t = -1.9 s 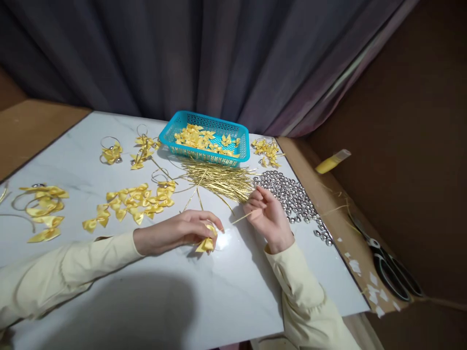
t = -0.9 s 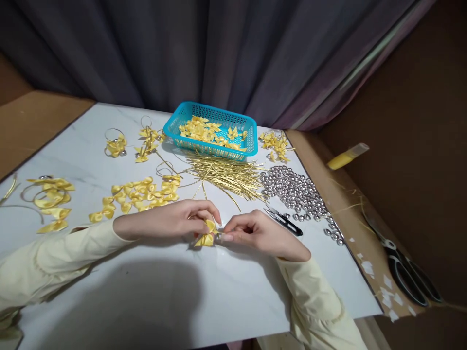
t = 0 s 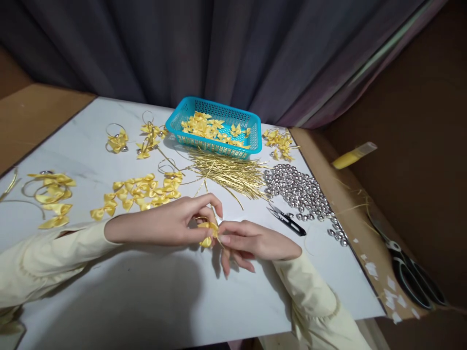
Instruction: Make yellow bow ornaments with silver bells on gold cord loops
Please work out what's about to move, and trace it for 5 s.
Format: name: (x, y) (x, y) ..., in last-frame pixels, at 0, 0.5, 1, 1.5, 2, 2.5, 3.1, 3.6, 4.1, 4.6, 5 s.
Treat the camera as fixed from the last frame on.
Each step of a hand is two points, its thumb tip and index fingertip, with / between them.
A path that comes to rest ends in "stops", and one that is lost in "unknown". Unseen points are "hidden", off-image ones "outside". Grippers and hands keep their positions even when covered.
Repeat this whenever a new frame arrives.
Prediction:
yellow bow ornament with silver bell and gold loop: (209, 233) (207, 231) (203, 230) (202, 228) (199, 234) (197, 239) (199, 240) (200, 241) stops
small black thread snips: (288, 222) (288, 222) (288, 222) (288, 222) (288, 222) (286, 220) (299, 232) (223, 245) (218, 244) stops
left hand: (216, 234)/(222, 223) (213, 232)/(219, 223) (215, 230)/(210, 219) (216, 228)/(210, 216) (212, 240)/(215, 243) (217, 234)/(214, 245) (218, 224)/(219, 242) (220, 219)/(221, 236) stops
right hand: (220, 237)/(219, 251) (217, 245)/(220, 256) (222, 254)/(242, 258) (231, 254)/(252, 259) (228, 223)/(230, 229) (294, 222)/(289, 219) (297, 225)/(291, 222) (223, 254)/(232, 263) (220, 247)/(228, 262) (219, 246)/(227, 264) (216, 239)/(223, 259)

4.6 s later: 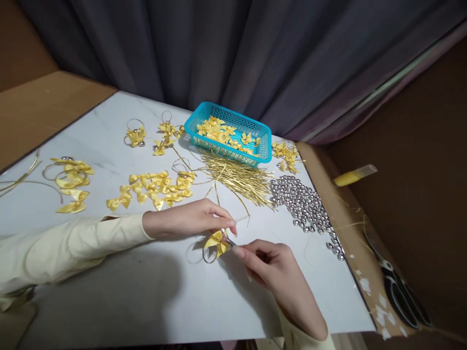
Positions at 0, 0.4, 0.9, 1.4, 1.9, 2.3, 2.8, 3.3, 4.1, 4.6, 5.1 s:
yellow bow ornament with silver bell and gold loop: (218, 242) (218, 243) (219, 244) (216, 244) (217, 243) (207, 252) stops
small black thread snips: (232, 244) (231, 241) (230, 240) (230, 241) (230, 239) (229, 238) (258, 242) (266, 245) (255, 256) (264, 249) (310, 264)
thin gold cord end piece: hidden hidden hidden hidden hidden (231, 223) (231, 218) (230, 223) (230, 230) (232, 233) (234, 233)
left hand: (236, 223)/(233, 238) (235, 223)/(232, 240) (236, 225)/(232, 240) (237, 227)/(232, 243) (236, 225)/(232, 242) (237, 226)/(235, 243) (237, 217)/(228, 234) (235, 228)/(239, 238) (229, 235)/(238, 219) (230, 235)/(237, 217) (232, 234)/(237, 219)
right hand: (234, 247)/(238, 265) (230, 240)/(234, 259) (230, 238)/(233, 257) (229, 241)/(232, 257) (229, 238)/(232, 256) (228, 237)/(230, 254) (255, 239)/(254, 253) (260, 229)/(250, 244) (243, 236)/(240, 256) (256, 243)/(241, 254) (260, 255)/(261, 253)

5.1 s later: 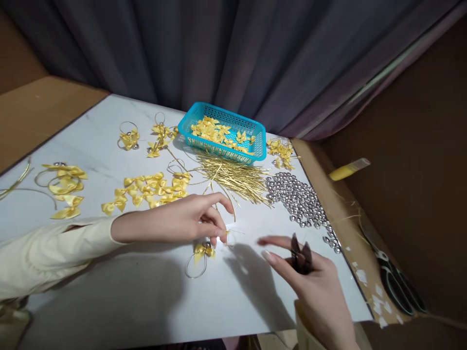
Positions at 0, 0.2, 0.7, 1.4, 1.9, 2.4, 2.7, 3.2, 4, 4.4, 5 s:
small black thread snips: (301, 257) (250, 242) (260, 236) (262, 227) (255, 220) (261, 221) (258, 214) (257, 211) (254, 214) (253, 214) (250, 215)
thin gold cord end piece: (229, 231) (228, 239) (231, 241) (230, 234) (230, 230) (234, 229) (231, 225) (231, 223) (228, 226) stops
left hand: (227, 232)/(232, 218) (228, 239)/(233, 224) (225, 240)/(234, 230) (221, 228)/(223, 236) (225, 231)/(231, 236) (232, 234)/(240, 229) (228, 222)/(230, 226) (223, 214)/(227, 217) (219, 222)/(221, 227) (225, 232)/(228, 235) (227, 229)/(220, 243)
right hand: (256, 252)/(257, 250) (225, 246)/(230, 247) (230, 249)/(236, 260) (234, 240)/(241, 255) (233, 232)/(236, 245) (239, 232)/(239, 240) (236, 225)/(239, 234) (236, 224)/(239, 231) (234, 229)/(237, 238) (234, 229)/(234, 238) (235, 228)/(234, 235)

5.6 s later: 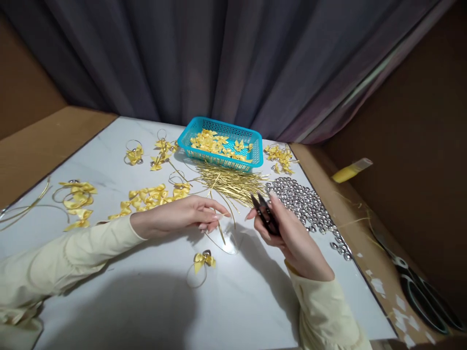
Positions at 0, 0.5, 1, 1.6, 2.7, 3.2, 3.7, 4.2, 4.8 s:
small black thread snips: (266, 216) (243, 233) (233, 231) (232, 229) (232, 227) (232, 223) (302, 221) (371, 303) (370, 287)
thin gold cord end piece: (222, 216) (224, 204) (222, 197) (226, 203) (228, 203) (227, 202) (223, 193) (360, 232) (376, 234)
left hand: (225, 217)/(232, 220) (220, 206)/(228, 202) (222, 202)/(227, 193) (226, 211)/(232, 201) (224, 216)/(232, 200) (224, 218)/(235, 201) (222, 192)/(219, 198) (356, 237)/(346, 231) (288, 210)/(274, 211)
right hand: (265, 195)/(247, 218) (232, 213)/(230, 241) (232, 209)/(224, 232) (230, 209)/(223, 229) (228, 211)/(223, 229) (232, 207)/(229, 231) (300, 200)/(282, 217) (365, 282)/(346, 291) (355, 278)/(338, 286)

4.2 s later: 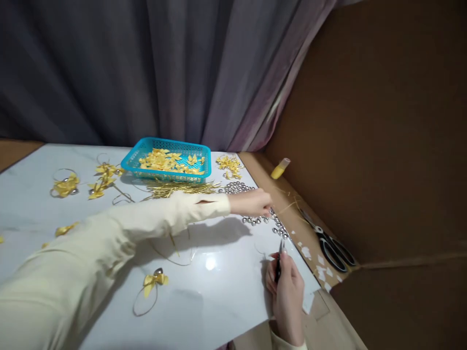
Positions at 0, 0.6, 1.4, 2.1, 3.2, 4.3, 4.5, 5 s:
yellow bow ornament with silver bell and gold loop: (155, 280) (155, 280) (158, 281) (181, 237) (175, 226) (178, 241) (176, 241) (171, 242)
small black thread snips: (279, 262) (276, 251) (288, 242) (299, 235) stops
thin gold cord end piece: (275, 213) (286, 212) hidden hidden hidden hidden hidden hidden
left hand: (274, 217)/(271, 215) (214, 207)/(207, 211) (153, 270)/(147, 283) (163, 232)/(173, 232) (160, 230)/(154, 246) (162, 235)/(157, 251) (165, 231)/(158, 252) (162, 238)/(151, 258)

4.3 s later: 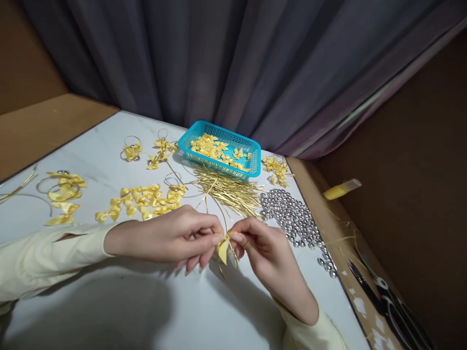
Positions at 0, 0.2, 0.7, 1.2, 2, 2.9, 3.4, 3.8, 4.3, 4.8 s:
yellow bow ornament with silver bell and gold loop: (225, 243) (223, 241) (222, 242) (220, 242) (218, 246) (201, 264) (200, 255) (205, 253) (214, 255) (215, 257)
left hand: (224, 240)/(215, 255) (227, 236)/(213, 254) (226, 245)/(212, 263) (224, 244)/(211, 262) (224, 253)/(212, 264) (194, 258)/(184, 274) (194, 245)/(186, 267) (203, 249)/(188, 264) (207, 239)/(218, 244) (212, 243)/(191, 257)
right hand: (232, 231)/(230, 244) (230, 231)/(230, 242) (236, 243)/(240, 236) (233, 243)/(231, 246) (230, 257)/(222, 259) (225, 271)/(219, 286) (219, 253)/(211, 261) (221, 251)/(217, 262) (235, 270)/(213, 267) (232, 263)/(212, 252)

